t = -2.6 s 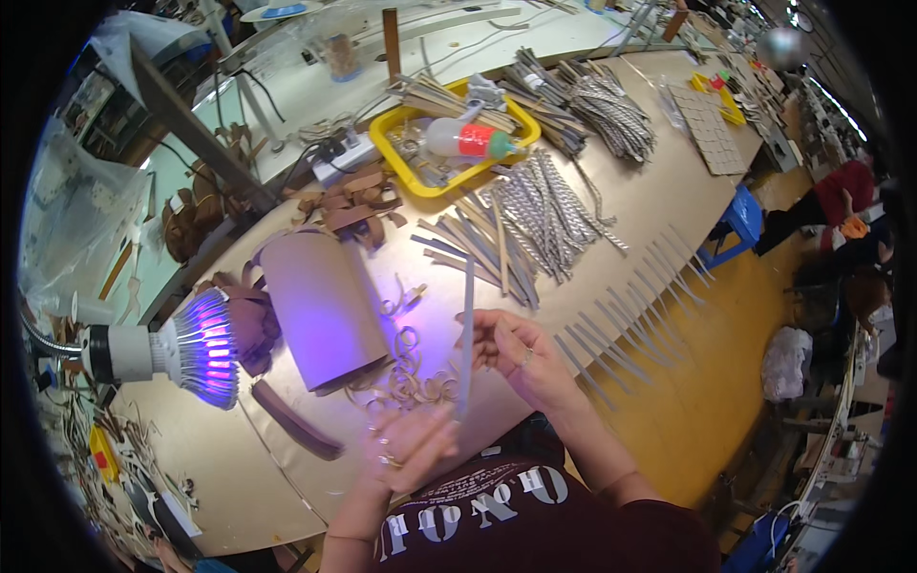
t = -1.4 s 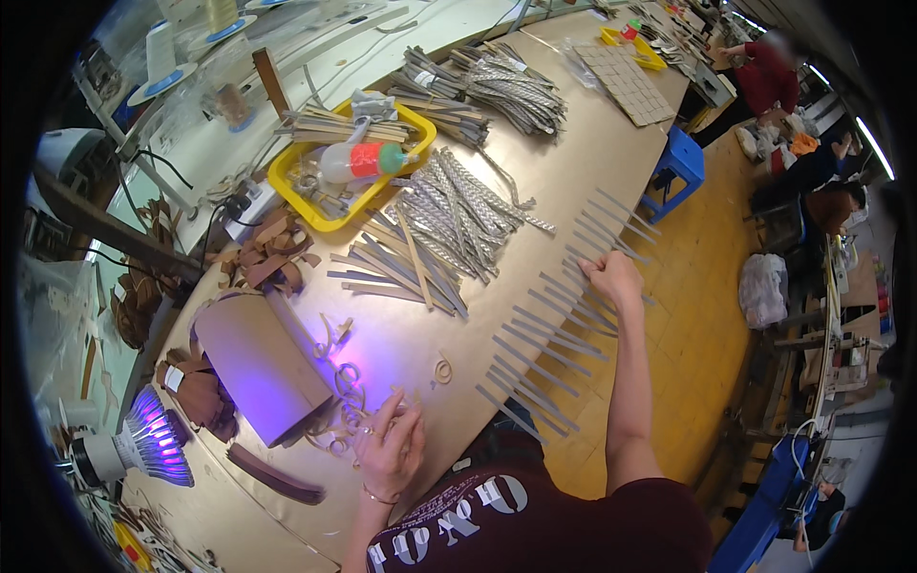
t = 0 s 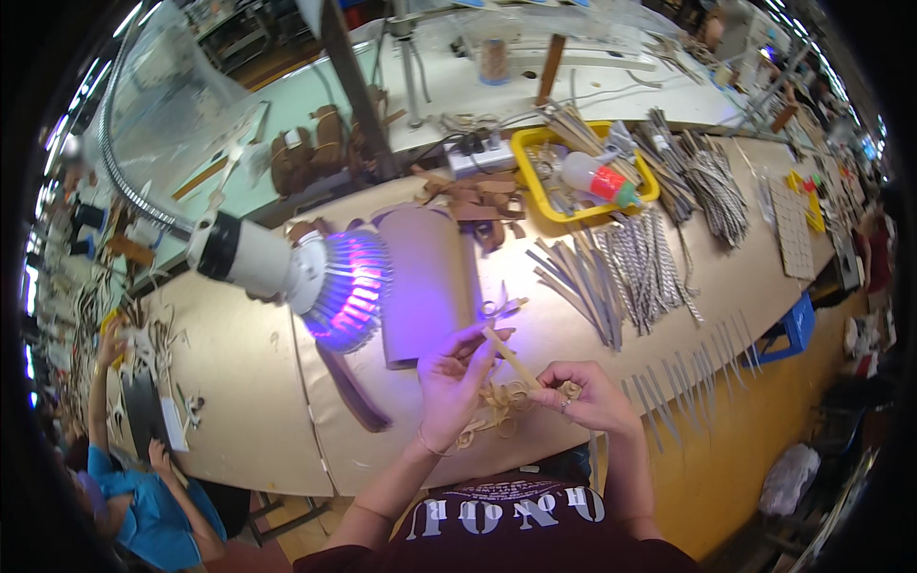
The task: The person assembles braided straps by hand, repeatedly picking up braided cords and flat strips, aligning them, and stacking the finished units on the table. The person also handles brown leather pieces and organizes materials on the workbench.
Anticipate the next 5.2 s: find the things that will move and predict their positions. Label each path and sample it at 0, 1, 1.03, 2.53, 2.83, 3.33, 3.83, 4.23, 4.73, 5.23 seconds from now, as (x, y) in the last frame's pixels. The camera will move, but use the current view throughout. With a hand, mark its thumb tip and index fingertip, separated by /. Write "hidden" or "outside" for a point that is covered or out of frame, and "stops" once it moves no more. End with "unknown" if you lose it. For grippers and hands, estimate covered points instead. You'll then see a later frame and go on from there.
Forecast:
flat gray strip: (513, 360) (513, 347) (513, 347) (515, 344) (538, 379) (485, 385) (463, 349) (630, 387) (729, 375) (719, 376)
left hand: (491, 351)/(494, 330) (525, 386)/(534, 372) (525, 388)/(534, 374) (528, 382)/(536, 367) (527, 389)/(531, 373) (392, 374)/(399, 370) (467, 495)/(459, 489) (568, 467)/(592, 458) (572, 417)/(585, 390) (553, 422)/(562, 395)
right hand: (533, 396)/(537, 392) (549, 391)/(545, 381) (549, 392)/(545, 382) (549, 386)/(547, 376) (545, 391)/(543, 381) (578, 395)/(578, 392) (522, 369)/(537, 364) (634, 361)/(602, 358) (727, 355)/(730, 346) (708, 355)/(713, 358)

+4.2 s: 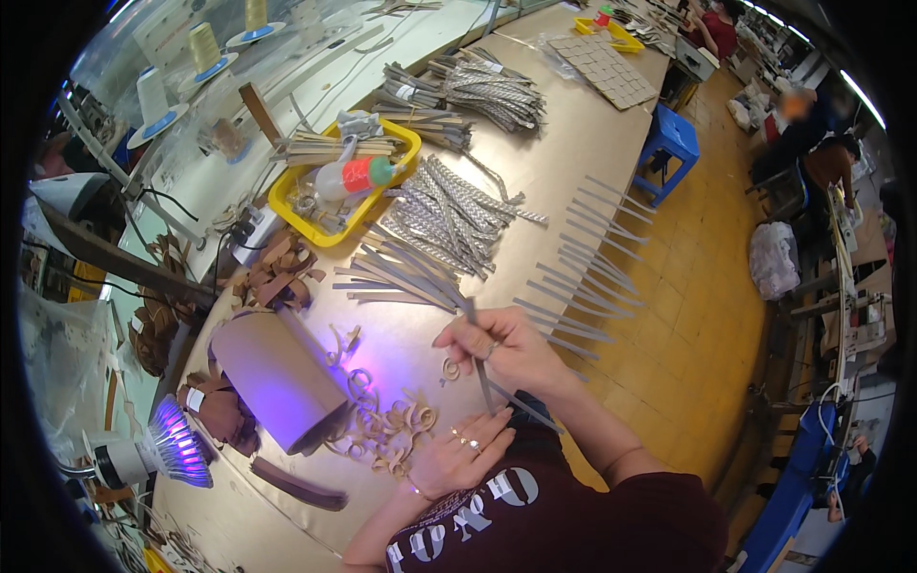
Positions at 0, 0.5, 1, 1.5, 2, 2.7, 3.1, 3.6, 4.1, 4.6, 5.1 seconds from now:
flat gray strip: (477, 351) (618, 241) (611, 248) (614, 244) (608, 248) hidden hidden hidden hidden hidden hidden
pile of curled backing paper: (384, 425) (384, 425) (384, 425) (384, 425) (384, 425) (384, 425) (390, 429) (392, 431) (373, 411) (389, 389) (392, 407)
left hand: (496, 444)/(509, 425) (484, 389)/(477, 359) (471, 404)/(460, 377) unknown
right hand: (456, 328)/(433, 342) (601, 226)/(599, 215) (586, 238)/(592, 236) (591, 234)/(600, 234) (588, 236)/(597, 232) (541, 244)/(556, 195) (404, 415)/(328, 364) (420, 442)/(370, 436) (387, 422)/(373, 408) (394, 412)/(385, 391) (392, 423)/(377, 407)

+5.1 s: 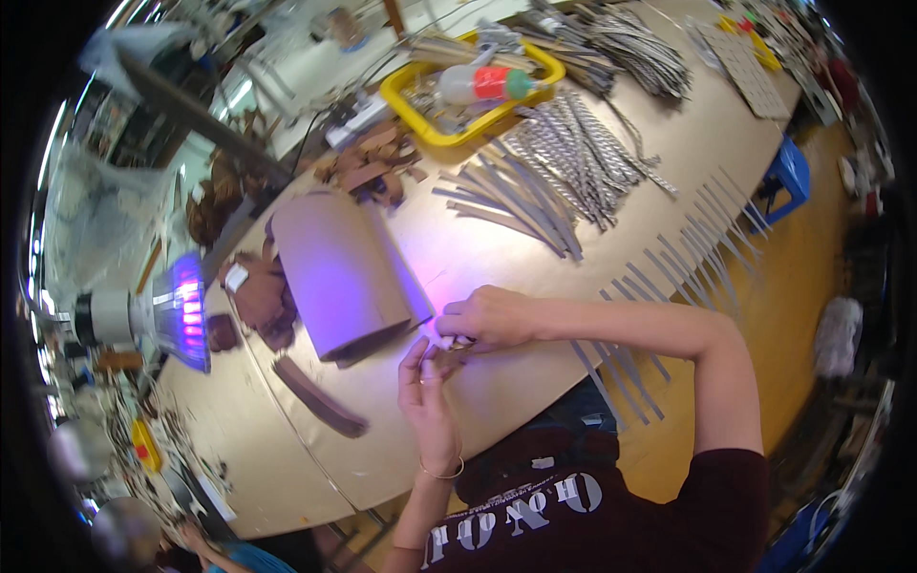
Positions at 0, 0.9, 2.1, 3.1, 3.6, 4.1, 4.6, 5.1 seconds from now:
rolled brown sheet: (341, 275) (341, 275) (341, 275) (341, 275) (359, 261) (386, 297) (390, 328) (389, 342)
stack of brown leather strips: (317, 400) (317, 400) (317, 400) (317, 400) (317, 400) (317, 400) (335, 379) (315, 372)
left hand: (434, 362)/(431, 343) (546, 333)/(614, 303) (500, 365)/(478, 328) (540, 376)/(533, 346) (401, 436)/(374, 425) (395, 416)/(354, 408) (318, 358)/(308, 358) (331, 375)/(299, 364)
right hand: (451, 359)/(441, 336) (569, 374)/(584, 319) (682, 273)/(673, 273) (630, 196)/(618, 162) (283, 226)/(288, 183) (322, 260)/(303, 219) (328, 298)/(311, 269) (331, 320)/(332, 287)

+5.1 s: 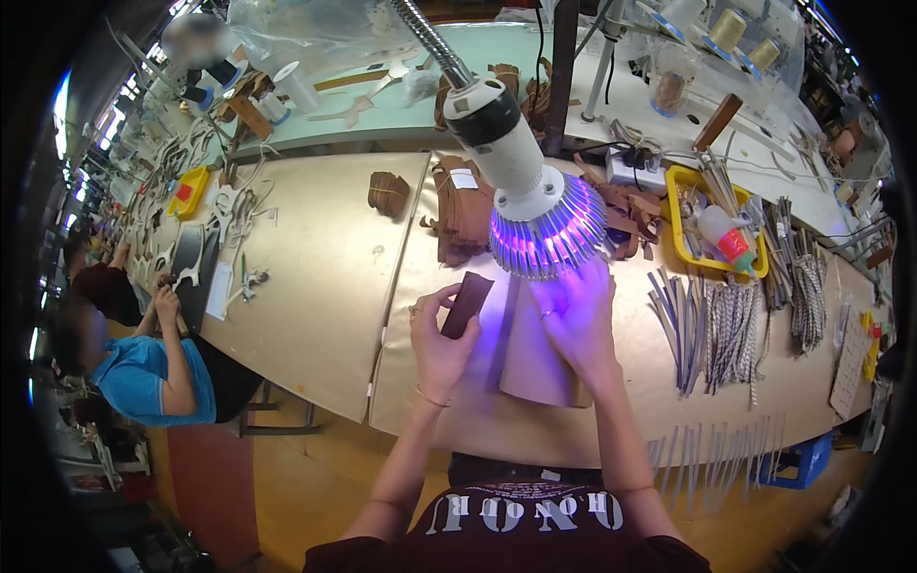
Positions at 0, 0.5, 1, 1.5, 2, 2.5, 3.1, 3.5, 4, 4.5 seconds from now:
rolled brown sheet: (547, 341) (555, 323) stops
stack of brown leather strips: (466, 307) (453, 321) (434, 315) (424, 313) (430, 357) (495, 369) (473, 372) (415, 370) (414, 328) hidden
straight brown leather strip: hidden hidden hidden hidden hidden hidden hidden (484, 441) (601, 380) (443, 342)
left hand: (468, 318)/(456, 288) (442, 336)/(424, 310) (446, 350)/(441, 346) (403, 321)/(396, 305) (410, 340)/(468, 342) (494, 389)/(519, 365) (443, 388)/(461, 353) (384, 310)/(408, 321) (422, 335)/(411, 315) (474, 390)/(470, 339)
right hand: (533, 291)/(554, 271) (482, 320)/(492, 308) (475, 306)/(473, 295) (470, 353)/(459, 335) (494, 451)/(485, 416) (505, 395)/(519, 363) (480, 398)/(494, 386) (509, 456)/(516, 442) (592, 383)/(586, 368) (462, 356)/(460, 337)

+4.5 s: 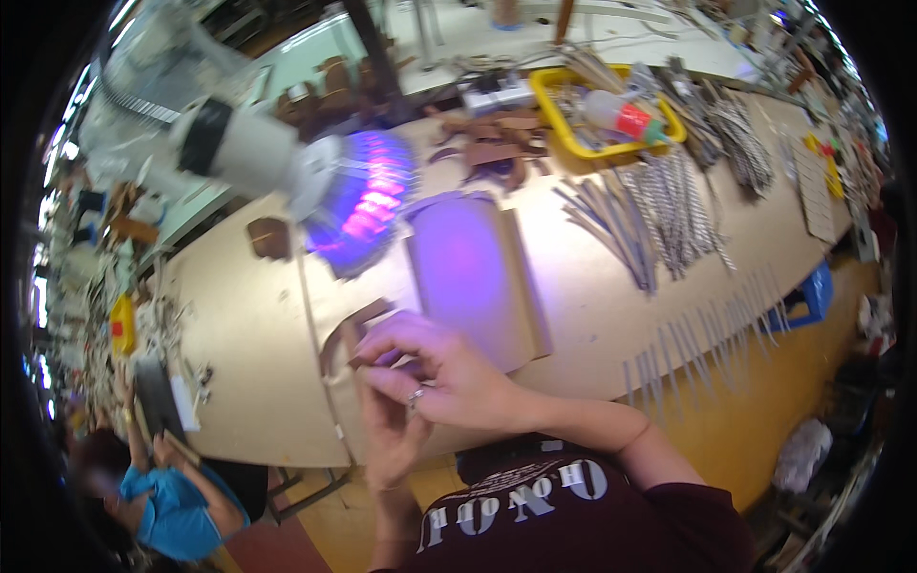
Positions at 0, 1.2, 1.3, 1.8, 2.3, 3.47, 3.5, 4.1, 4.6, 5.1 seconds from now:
rolled brown sheet: (470, 284) (454, 277) (435, 261) (425, 220) stops
silver braided cord: hidden hidden hidden hidden (700, 203) (487, 391) (488, 392) (505, 329) (482, 297) (482, 297)
silver braided cord: hidden hidden hidden hidden (690, 204) (496, 399) (497, 400) (481, 372) (468, 326) (468, 326)
left hand: (413, 396)/(387, 347) (423, 371)/(400, 321) (402, 348)/(380, 301) (430, 349)/(382, 319) (516, 367)/(513, 335) (409, 326)/(430, 356) (409, 328)/(429, 358) (433, 337)/(434, 325) (466, 357)/(404, 335) (544, 354)/(501, 308)
right hand: (371, 373)/(364, 354) (506, 349)/(493, 298) (489, 334)/(474, 284) (627, 194)/(650, 171) (697, 188)/(701, 192) (504, 415)/(524, 417) (503, 418)/(523, 420) (570, 330)/(572, 339) (623, 275)/(637, 277) (687, 210)/(705, 203)

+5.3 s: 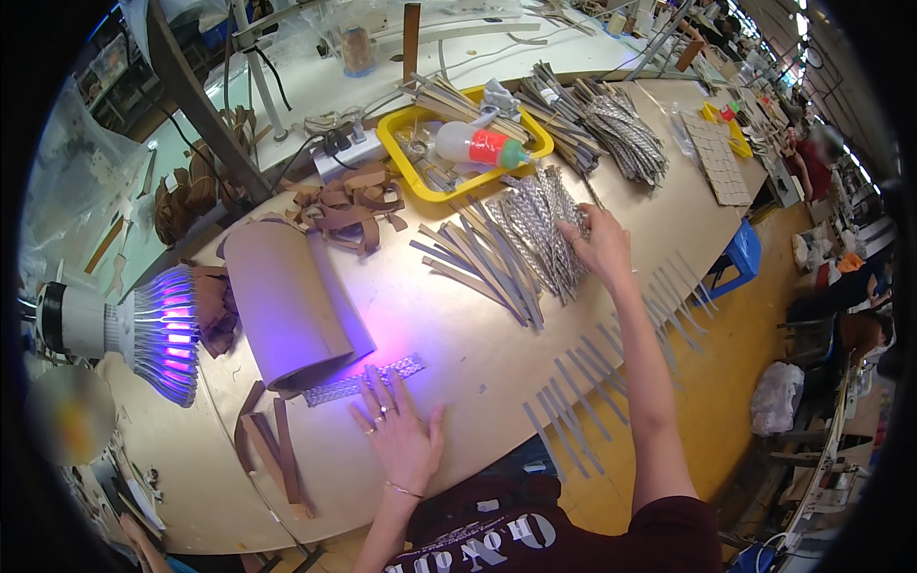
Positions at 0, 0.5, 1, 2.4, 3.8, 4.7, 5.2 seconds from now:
silver braided cord: hidden (589, 223) (419, 415) (345, 410) stops
silver braided cord: hidden (593, 220) (425, 398) (476, 298) (600, 213) (398, 423) (386, 436)
silver braided cord: hidden hidden hidden hidden (590, 208) (393, 434) (383, 445)
left hand: (441, 408)/(385, 371) (434, 397)/(384, 364) (399, 399)/(408, 363) (345, 425)/(282, 418) (428, 442)/(411, 409) (350, 399)/(372, 382) (305, 412)/(328, 413)
right hand: (563, 226)/(585, 208) (592, 218)/(596, 196) (461, 418)/(446, 403) (523, 327)/(519, 335) (593, 220)/(591, 227) (434, 466)/(443, 488) (437, 464)/(452, 484)

